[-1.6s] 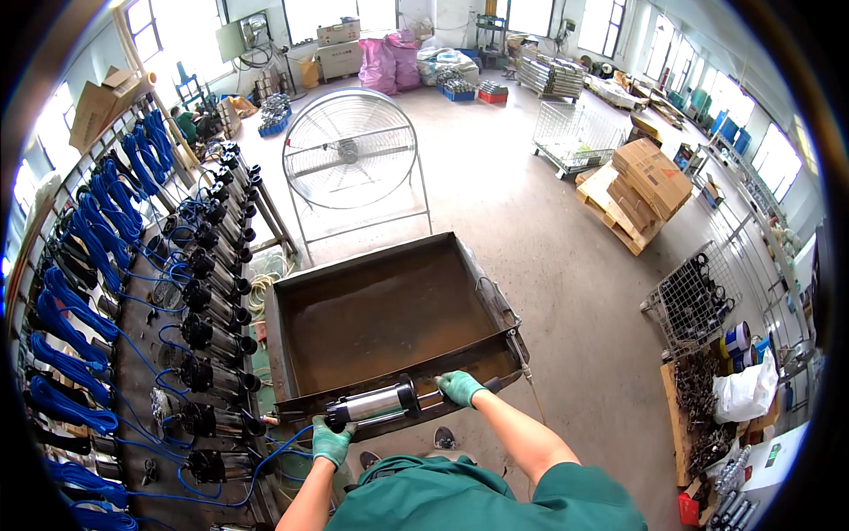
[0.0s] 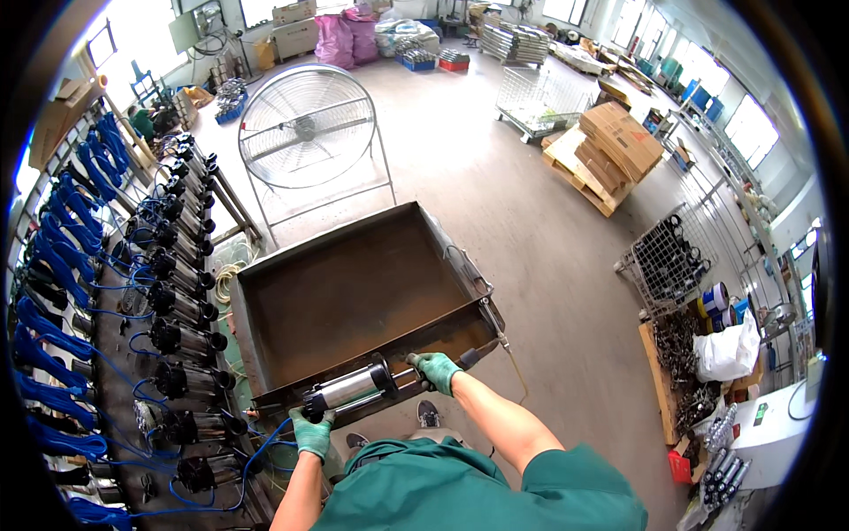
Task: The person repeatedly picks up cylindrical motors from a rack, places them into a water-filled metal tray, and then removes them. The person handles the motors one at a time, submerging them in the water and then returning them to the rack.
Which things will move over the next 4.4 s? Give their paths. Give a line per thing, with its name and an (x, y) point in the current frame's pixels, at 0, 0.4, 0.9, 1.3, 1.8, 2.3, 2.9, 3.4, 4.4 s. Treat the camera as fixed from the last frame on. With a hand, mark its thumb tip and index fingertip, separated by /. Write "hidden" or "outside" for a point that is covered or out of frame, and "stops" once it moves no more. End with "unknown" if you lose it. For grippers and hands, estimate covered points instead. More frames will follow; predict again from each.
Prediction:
metal air chuck on yellow hose: (496, 327) (496, 327) (483, 304) (456, 377) (444, 378) (443, 379) (498, 315) (493, 320) (492, 322)
left hand: (332, 412)/(307, 407) (328, 415)/(304, 410) (327, 416)/(304, 409) (328, 417)/(305, 411) (329, 417)/(305, 411) (330, 417)/(304, 411) (329, 416)/(306, 410) (339, 415)/(313, 408) (271, 408)/(269, 404)
right hand: (410, 354)/(409, 368) (486, 338)/(498, 328) (474, 300)/(483, 293) (436, 351)/(431, 359) (428, 355)/(423, 360) (428, 355)/(423, 361) (495, 312)/(499, 308) (481, 301)/(490, 292) (372, 353)/(376, 351)

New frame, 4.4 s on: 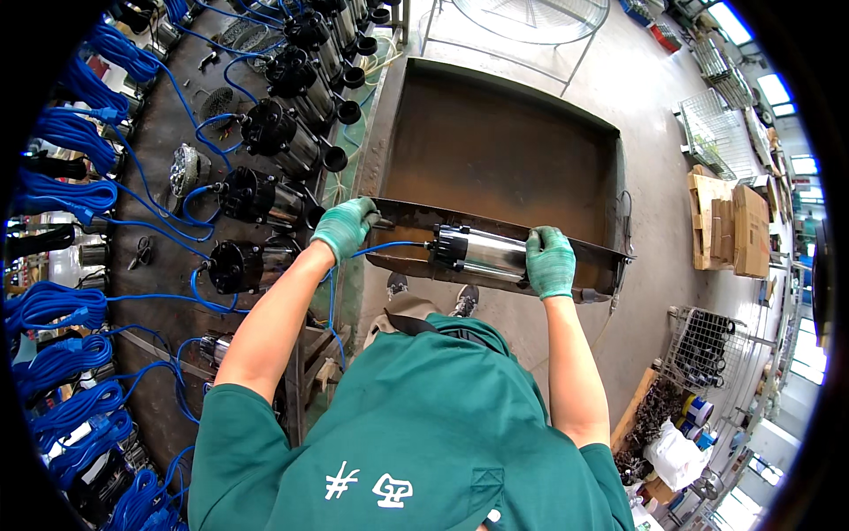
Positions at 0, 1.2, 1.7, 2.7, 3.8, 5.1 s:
metal T-handle valve stem: (379, 222) (401, 237) (409, 239) (396, 236) (390, 234) (401, 239)
left hand: (375, 217)/(372, 211) (393, 245)/(398, 224) (400, 244)/(399, 236) (387, 213)/(386, 232) (387, 242)/(378, 239) (390, 232)/(394, 232)

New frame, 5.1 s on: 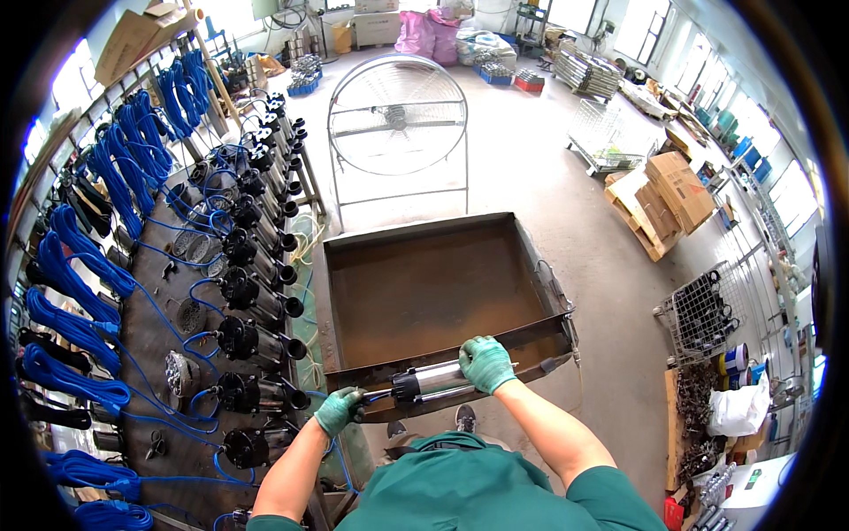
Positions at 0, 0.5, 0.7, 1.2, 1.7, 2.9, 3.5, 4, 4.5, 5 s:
metal air chuck on yellow hose: (573, 340) (573, 340) (573, 340) (573, 340) (573, 340) (563, 342) (414, 411) (346, 422) stops
left hand: (360, 392)/(364, 391) (366, 406)/(369, 400) (367, 407)/(370, 395) (367, 388)/(365, 409) (369, 405)/(368, 403) (349, 414)/(331, 399) (377, 373)/(390, 375) (334, 387)/(342, 398) (342, 387)/(349, 400) (344, 389)/(350, 401)
right hand: (463, 353)/(468, 353) (465, 353)/(470, 352) (465, 351)/(469, 352) (468, 350)/(471, 348) (467, 350)/(470, 349) (559, 344)/(556, 352) (432, 427)/(424, 409) (462, 359)/(464, 355) stops

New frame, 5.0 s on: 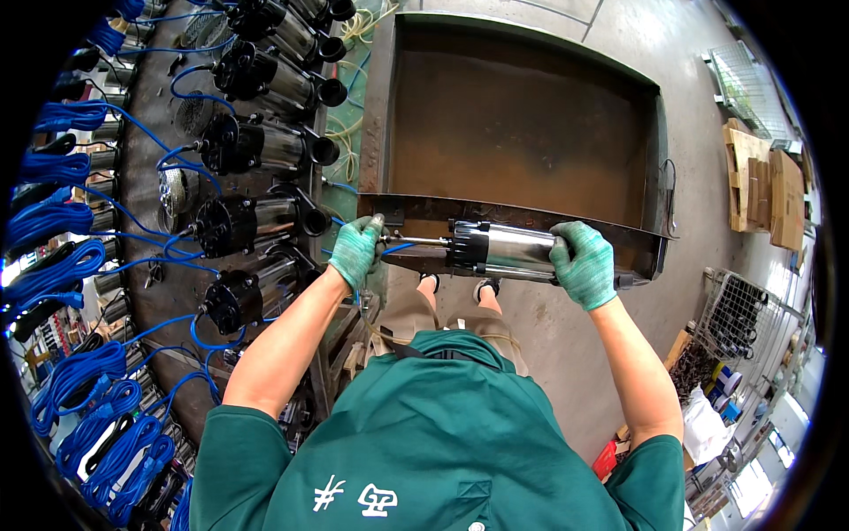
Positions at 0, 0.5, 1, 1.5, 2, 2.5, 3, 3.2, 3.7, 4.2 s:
steel cylindrical motor with black ends and blue cable: (513, 250) (512, 250) (520, 252) (520, 252) (520, 252) (521, 256) (612, 191) (582, 167) (525, 152) (516, 147)
metal air chuck on yellow hose: (367, 260) (367, 261) (491, 272) (664, 281) (658, 267) (658, 267) (658, 267) (658, 267) hidden hidden
left hand: (380, 216)/(384, 233) (379, 214)/(384, 231) (444, 195)/(456, 181) (467, 260)/(473, 245) (370, 274)/(353, 254) (390, 311)/(378, 285) (432, 238)/(438, 210) (441, 174)/(445, 162) (432, 160)/(424, 162) (429, 162)/(418, 167)
right hand: (559, 239)/(558, 232) (558, 241)/(558, 232) (515, 294)/(523, 266) (645, 299)/(647, 297) (645, 271)/(659, 261) (563, 251)/(561, 242) (656, 194)/(654, 189) (620, 165)/(620, 158) (563, 151)/(564, 135) (560, 149)/(565, 136)

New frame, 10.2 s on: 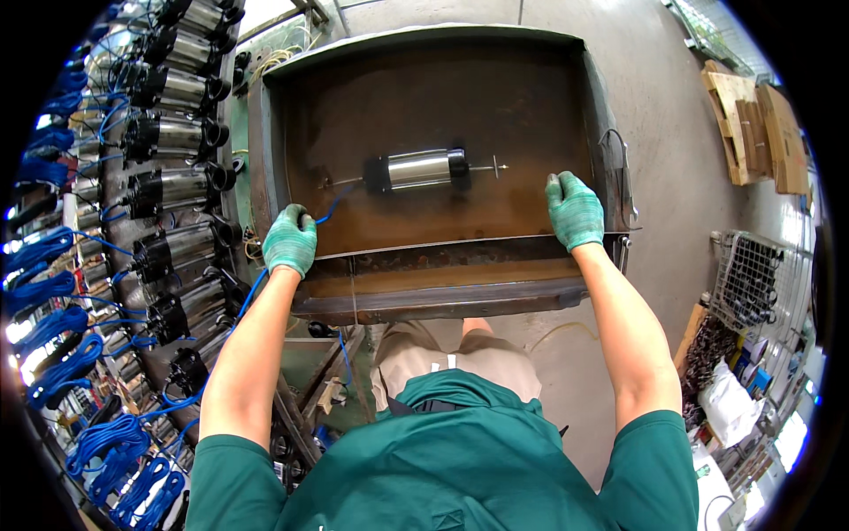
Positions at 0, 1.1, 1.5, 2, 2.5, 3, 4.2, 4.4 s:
steel cylindrical motor with black ends and blue cable: (417, 170) (441, 164) (428, 175) (427, 185) (419, 184) (366, 222) (395, 282) (398, 290)
metal T-handle valve stem: (492, 167) (492, 167) (492, 167) (492, 167) (492, 167) (451, 223) (499, 271) (499, 284)
metal T-handle valve stem: (338, 183) (338, 183) (338, 183) (338, 183) (338, 183) (338, 183) (338, 183) (333, 273)
left hand: (308, 215)/(302, 211) (442, 158)/(430, 156) (416, 177)/(406, 176) (417, 187)/(404, 188) (398, 186)/(383, 189) (390, 240)/(361, 251) (434, 313)/(415, 294) (308, 294)/(287, 280)
right hand: (551, 177)/(559, 186) (545, 176)/(547, 181) (544, 176)/(549, 182) (544, 176)/(550, 183) (543, 176)/(551, 183) (471, 225)/(469, 227) (504, 272)/(496, 274) (498, 266)/(500, 251)

